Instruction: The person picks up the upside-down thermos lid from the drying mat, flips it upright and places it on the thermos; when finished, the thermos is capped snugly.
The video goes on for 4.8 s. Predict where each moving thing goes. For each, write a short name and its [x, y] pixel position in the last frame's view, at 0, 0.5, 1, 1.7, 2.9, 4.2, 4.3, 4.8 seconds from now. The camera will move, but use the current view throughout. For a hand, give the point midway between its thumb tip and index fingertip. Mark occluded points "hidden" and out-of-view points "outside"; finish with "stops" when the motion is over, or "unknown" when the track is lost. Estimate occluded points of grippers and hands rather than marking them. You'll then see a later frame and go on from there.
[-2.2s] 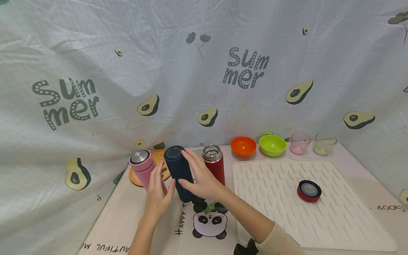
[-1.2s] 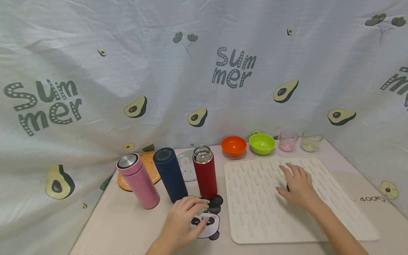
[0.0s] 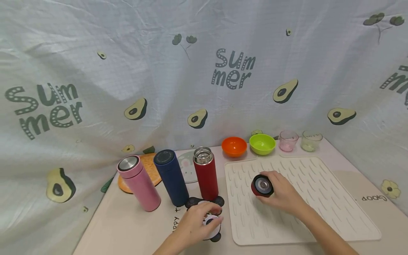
red thermos lid: [262, 186] [225, 206] [215, 204] [217, 200] [210, 145] [202, 150] stops
left hand: [220, 213] [218, 202] [212, 199] [213, 201] [199, 167] stops
right hand: [256, 186] [218, 205] [213, 205] [214, 198] [207, 145] [200, 149] stops

